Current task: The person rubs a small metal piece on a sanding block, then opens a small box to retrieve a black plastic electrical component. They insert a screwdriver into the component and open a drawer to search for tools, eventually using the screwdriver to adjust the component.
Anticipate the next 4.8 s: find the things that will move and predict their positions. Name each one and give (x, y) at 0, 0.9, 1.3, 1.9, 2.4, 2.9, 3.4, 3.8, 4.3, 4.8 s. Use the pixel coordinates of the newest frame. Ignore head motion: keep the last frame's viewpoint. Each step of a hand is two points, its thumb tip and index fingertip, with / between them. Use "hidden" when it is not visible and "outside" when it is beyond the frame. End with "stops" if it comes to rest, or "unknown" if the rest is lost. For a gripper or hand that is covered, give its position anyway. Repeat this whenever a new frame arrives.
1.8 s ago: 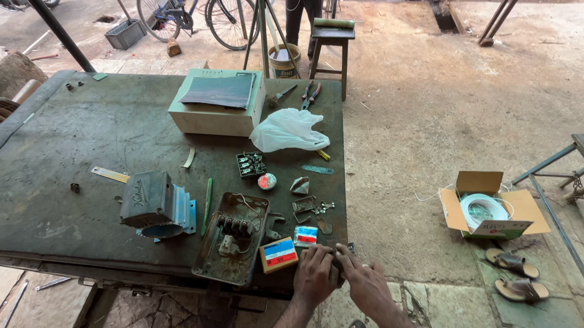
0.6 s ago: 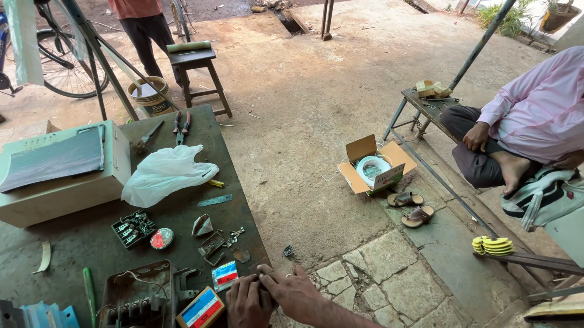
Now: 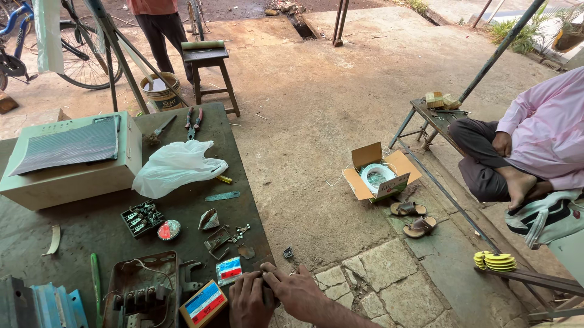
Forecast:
small rusty metal piece: hidden hidden hidden hidden hidden hidden (287, 275) (307, 277) (275, 264) (274, 269)
left hand: (266, 284)/(262, 277) (266, 287)/(263, 278) (272, 291)/(268, 282) (278, 295)/(273, 284) (278, 295)/(273, 283) (278, 291)/(273, 283) (274, 289)/(271, 283) (271, 288)/(270, 281) (273, 288)/(271, 282) (280, 290)/(275, 285)
right hand: (283, 293)/(269, 275) (278, 286)/(265, 264) (286, 281)/(266, 265) (299, 288)/(278, 270) (306, 292)/(284, 271) (301, 289)/(277, 274) (294, 286)/(293, 275) (317, 274)/(309, 270) (284, 270)/(282, 261) (284, 269)/(278, 265)

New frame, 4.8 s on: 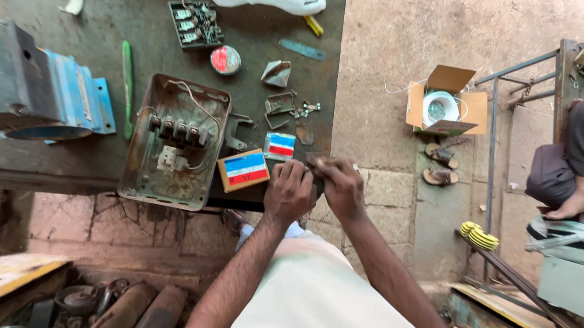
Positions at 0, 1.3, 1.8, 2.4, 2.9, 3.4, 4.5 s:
small rusty metal piece: (314, 161) (311, 145) (347, 106) (316, 83) stops
small cardboard box with striped label: (244, 169) (244, 169) (244, 169) (244, 169) (244, 169) (244, 169) (296, 213)
left hand: (309, 182)/(307, 176) (311, 184)/(311, 175) (315, 179)/(313, 175) (320, 172)/(320, 159) (298, 198)/(306, 192) (223, 232)/(222, 223) (284, 242)/(307, 185)
right hand: (321, 165)/(318, 158) (328, 159)/(326, 151) (350, 107)/(354, 105) (341, 152)/(340, 143) (321, 177)/(328, 157) (269, 186)/(274, 139) (308, 252)/(356, 226)

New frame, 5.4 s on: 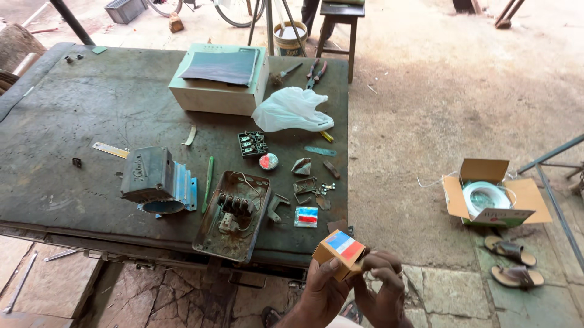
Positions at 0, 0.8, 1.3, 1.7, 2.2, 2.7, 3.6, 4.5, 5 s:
small cardboard box with striped label: (339, 253) (362, 242) (348, 246) (334, 245) (305, 264) (315, 283) (304, 306) (280, 292) outside
black plastic electrical component: hidden hidden hidden hidden hidden (311, 276) (317, 298) (328, 327) outside
left hand: (333, 259)/(348, 243) (346, 250)/(355, 237) (331, 250)/(345, 237) (308, 245)/(315, 237) (266, 259)/(304, 253) (279, 255)/(317, 258) (278, 280)/(288, 253) (247, 250)/(289, 238) (321, 288)/(338, 286)
right hand: (351, 266)/(374, 270) (376, 260)/(365, 248) (373, 259)/(374, 247) (350, 287)/(344, 269) (320, 294)/(322, 280) (325, 283)/(329, 270) (308, 298)/(337, 272) outside/(375, 326) outside

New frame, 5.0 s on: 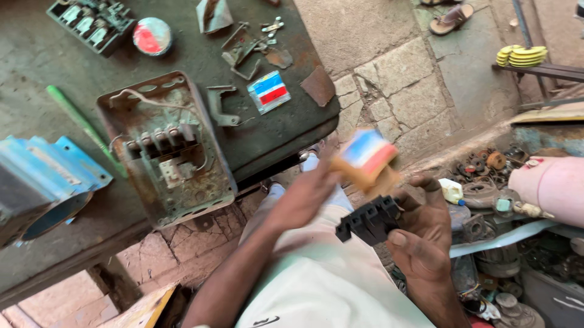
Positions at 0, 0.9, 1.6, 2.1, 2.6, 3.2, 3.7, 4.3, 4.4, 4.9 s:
small cardboard box with striped label: (367, 160) (367, 90) stops
black plastic electrical component: (370, 220) (383, 183) (362, 180) (317, 195) (312, 208) (306, 217) (308, 227) (317, 229) stops
U-shaped metal bracket: (220, 106) (249, 124) (279, 172) (289, 176) (285, 171) (293, 180) (294, 188) (301, 190) stops
left hand: (330, 166)/(337, 147) (238, 126)/(237, 116) (292, 185)/(274, 149) (284, 230)/(302, 169) (302, 230)/(300, 171) (297, 233)/(286, 160) (298, 243)/(283, 163) (305, 246)/(291, 163) (306, 246)/(290, 164) (307, 242)/(289, 160)
right hand: (398, 234)/(415, 178) (409, 195)/(421, 147) (365, 199)/(370, 158) (335, 201)/(332, 178) (325, 213)/(325, 180) (320, 226)/(327, 189) (321, 235)/(324, 202) (325, 246)/(330, 204) stops

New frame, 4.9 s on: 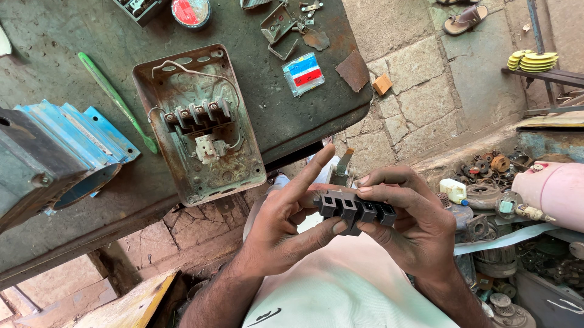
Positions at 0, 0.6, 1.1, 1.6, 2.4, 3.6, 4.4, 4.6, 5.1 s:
black plastic electrical component: (354, 210) (326, 187) (322, 168) (310, 169) (290, 173) stops
U-shaped metal bracket: (341, 169) (313, 155) (303, 143) (296, 143) (276, 144) (278, 147) (282, 149) (271, 155) (274, 154)
left hand: (342, 225)/(326, 142) (318, 200)/(294, 136) (319, 182)/(281, 129) (305, 183)/(272, 131) (290, 183)/(253, 129) (292, 186)/(256, 133) (291, 185)/(262, 134) (296, 184)/(251, 136) (291, 183)/(253, 134)
right hand: (361, 227)/(365, 191) (384, 118)/(388, 96) (309, 2)/outside (318, 10)/outside (318, 158)/(312, 80) (315, 163)/(294, 88) (314, 166)/(294, 105) (331, 148)/(320, 91) (342, 140)/(334, 120)

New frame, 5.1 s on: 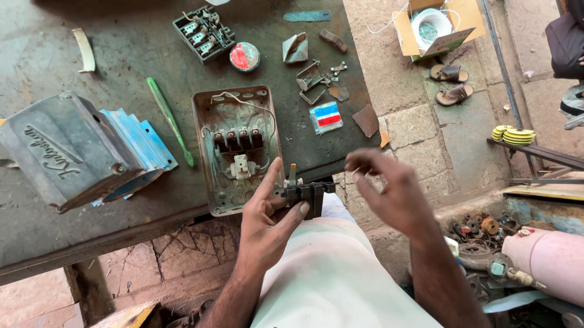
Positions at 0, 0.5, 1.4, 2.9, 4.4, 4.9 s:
black plastic electrical component: (308, 197) (309, 200) (266, 219) (201, 324) outside outside
U-shaped metal bracket: (293, 179) (293, 182) (252, 199) (194, 295) (210, 295) (209, 297)
metal tool drawer: hidden (329, 183) (305, 203) (280, 235) stops
left hand: (306, 207)/(276, 160) (306, 212)/(277, 164) (266, 233)/(225, 184) outside/(151, 310) outside/(162, 309) outside/(171, 313)
right hand: (353, 175)/(347, 157) (333, 211)/(329, 196) (348, 237)/(355, 241) (281, 243)/(282, 230) (290, 213)/(284, 196) (266, 179)/(273, 169)

